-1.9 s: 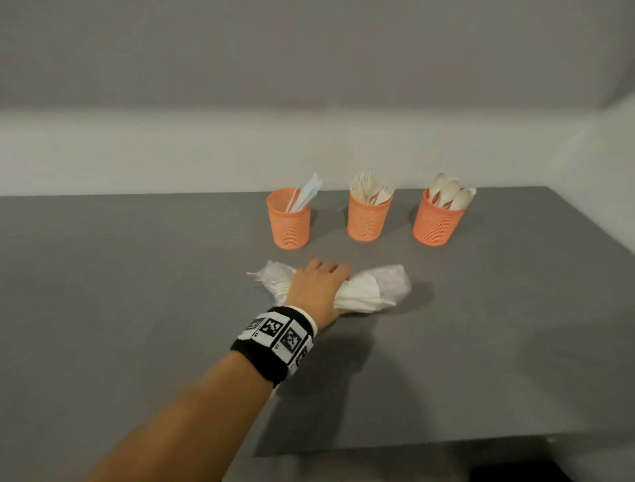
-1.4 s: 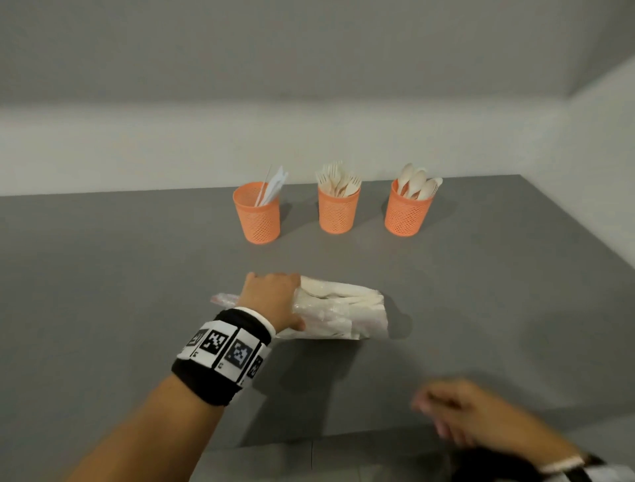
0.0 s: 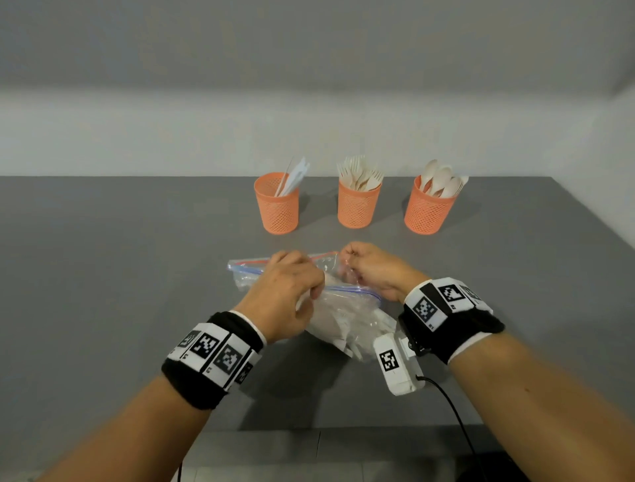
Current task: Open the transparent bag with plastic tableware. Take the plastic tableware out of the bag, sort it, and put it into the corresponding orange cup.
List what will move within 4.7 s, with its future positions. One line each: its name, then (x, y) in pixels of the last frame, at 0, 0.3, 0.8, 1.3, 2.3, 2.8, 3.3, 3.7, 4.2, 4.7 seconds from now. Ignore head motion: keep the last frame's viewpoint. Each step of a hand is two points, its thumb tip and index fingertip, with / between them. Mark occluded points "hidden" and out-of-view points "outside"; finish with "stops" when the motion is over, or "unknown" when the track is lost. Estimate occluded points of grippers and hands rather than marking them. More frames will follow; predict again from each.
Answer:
clear zip bag of plastic cutlery: (327, 306) (327, 303) (323, 267) (325, 271) (320, 261) (317, 261) (320, 268) (318, 272) (325, 277) (333, 275)
bunch of white plastic cutlery: hidden hidden hidden hidden hidden hidden (310, 269) (305, 267) (355, 226) (348, 226)
left hand: (307, 298)/(310, 302) (294, 281)/(279, 270) (276, 269)/(264, 274) (277, 266)/(286, 266) (292, 277)/(295, 231) (286, 270)/(278, 227) (285, 278)/(280, 228) (278, 280)/(277, 233) (288, 291)/(288, 261) (323, 220)/(317, 225)
right hand: (348, 261)/(341, 262) (344, 288)/(348, 269) (376, 243)/(367, 232) (386, 253)/(374, 247) (334, 285)/(329, 243) (327, 281)/(333, 253) (323, 295)/(325, 259) (311, 287)/(316, 274) (335, 243)/(337, 228) (328, 235)/(325, 222)

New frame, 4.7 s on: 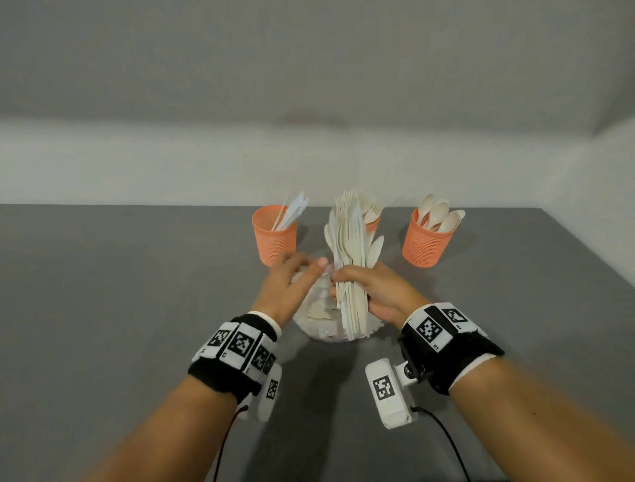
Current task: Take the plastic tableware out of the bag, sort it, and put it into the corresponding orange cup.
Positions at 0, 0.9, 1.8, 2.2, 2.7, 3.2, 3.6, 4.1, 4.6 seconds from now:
bunch of white plastic cutlery: (350, 266) (290, 270) (266, 262) (265, 264) (261, 258) (255, 263) (250, 259) (246, 255) (262, 261)
bunch of white plastic knives: hidden hidden hidden (278, 237) (279, 266) (279, 276) (285, 278) (290, 283) (303, 227)
left hand: (325, 260)/(318, 264) (308, 265)/(310, 256) (289, 250)/(298, 248) (289, 249)/(299, 247) (281, 243)/(293, 249) (277, 239)/(287, 237) (270, 240)/(276, 241) (266, 242)/(265, 244) (283, 253)/(285, 240)
right hand: (330, 276)/(326, 262) (279, 284)/(285, 317) (302, 263)/(301, 266) (294, 265)/(298, 273) (279, 298)/(277, 272) (292, 286)/(299, 281) (287, 298)/(302, 284) (297, 298)/(296, 291) (287, 253)/(298, 261)

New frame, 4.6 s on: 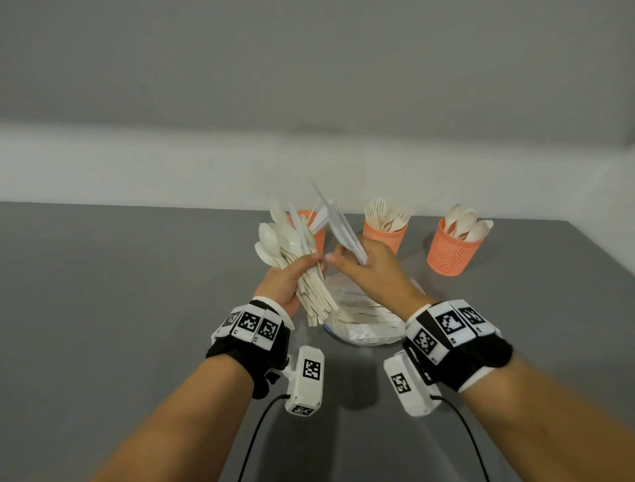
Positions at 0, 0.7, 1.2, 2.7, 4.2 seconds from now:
bunch of white plastic cutlery: (298, 262) (287, 264) (271, 254) (262, 226) (277, 239)
bunch of white plastic knives: (343, 231) (316, 220) (305, 236) (304, 221) hidden
left hand: (320, 255)/(319, 243) (312, 258)/(317, 244) (292, 248)/(299, 238) (288, 226)/(284, 219) (291, 260)/(285, 247)
right hand: (326, 255)/(338, 263) (312, 239)/(304, 242) (294, 232)/(286, 227) (301, 188)/(293, 192) (355, 136)/(355, 130)

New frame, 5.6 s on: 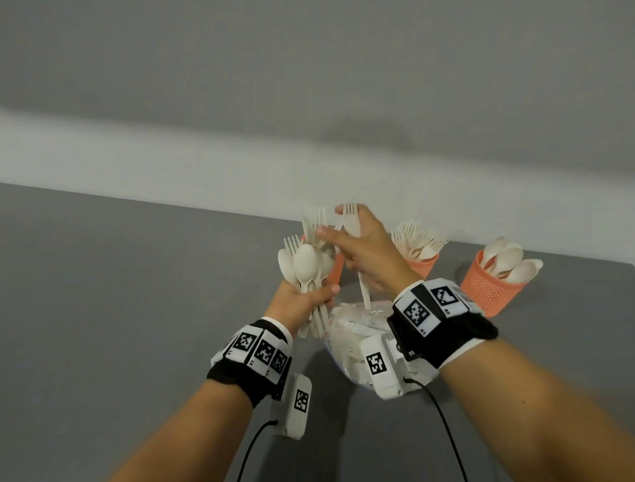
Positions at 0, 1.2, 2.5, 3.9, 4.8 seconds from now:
bunch of white plastic cutlery: (309, 270) (336, 282) (347, 252) (366, 263) (437, 253)
bunch of white plastic forks: (355, 244) (359, 252) (445, 195) hidden hidden
left hand: (337, 289)/(331, 277) (341, 289)/(340, 261) (367, 256)/(376, 244) (382, 256)/(389, 249) (460, 302)/(435, 266)
right hand: (319, 224)/(332, 211) (346, 267)/(337, 264) (433, 191)/(436, 185) (392, 220)/(386, 236) (421, 256)/(416, 246)

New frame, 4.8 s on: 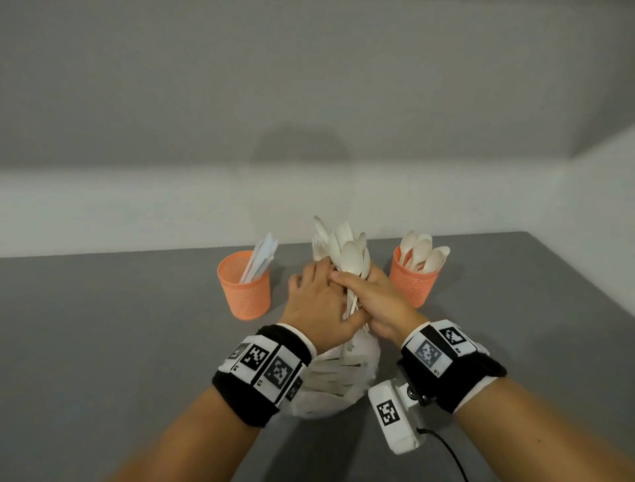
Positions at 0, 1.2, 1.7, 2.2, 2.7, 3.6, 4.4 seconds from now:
clear zip bag of plastic cutlery: (335, 376) (335, 376) (335, 376) (320, 358) (297, 369) (297, 379) (298, 366)
bunch of white plastic cutlery: (346, 263) (411, 252) hidden hidden hidden hidden hidden
bunch of white plastic cutlery: hidden hidden hidden hidden hidden (293, 358) (335, 305)
left hand: (371, 311)/(350, 275) (439, 278)/(409, 242) (388, 242)/(386, 233) (293, 364)/(287, 334) (248, 385)/(262, 344) (251, 381)/(265, 341) (252, 351)/(265, 351)
right hand: (331, 269)/(327, 259) (417, 221)/(409, 211) (392, 233)/(384, 228) (321, 381)/(302, 334) (295, 391)/(299, 355) (307, 385)/(287, 350) (304, 322)/(305, 314)

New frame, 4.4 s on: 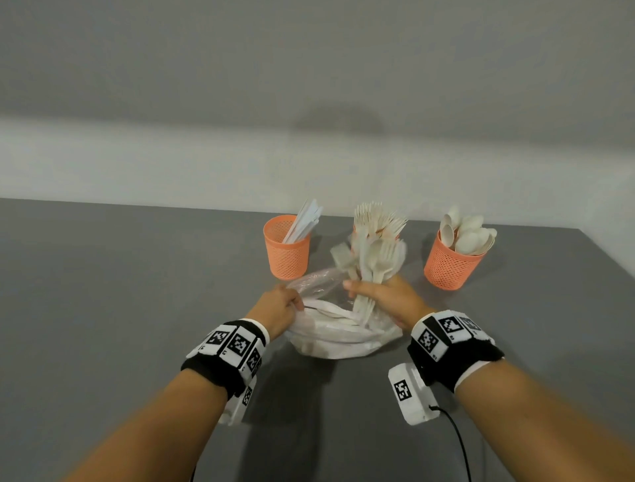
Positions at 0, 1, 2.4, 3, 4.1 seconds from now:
bunch of white plastic cutlery: (375, 270) (355, 256) (332, 246) (324, 247) (241, 249)
bunch of white plastic knives: hidden hidden (341, 227) (377, 181) (305, 175)
left hand: (291, 304)/(302, 306) (369, 303)/(369, 263) (342, 258)/(339, 255) (343, 269)/(331, 251) (259, 239)/(259, 242)
right hand: (343, 282)/(345, 275) (328, 251)/(324, 264) (319, 254)/(336, 255) (366, 193)/(367, 198) (297, 165)/(291, 165)

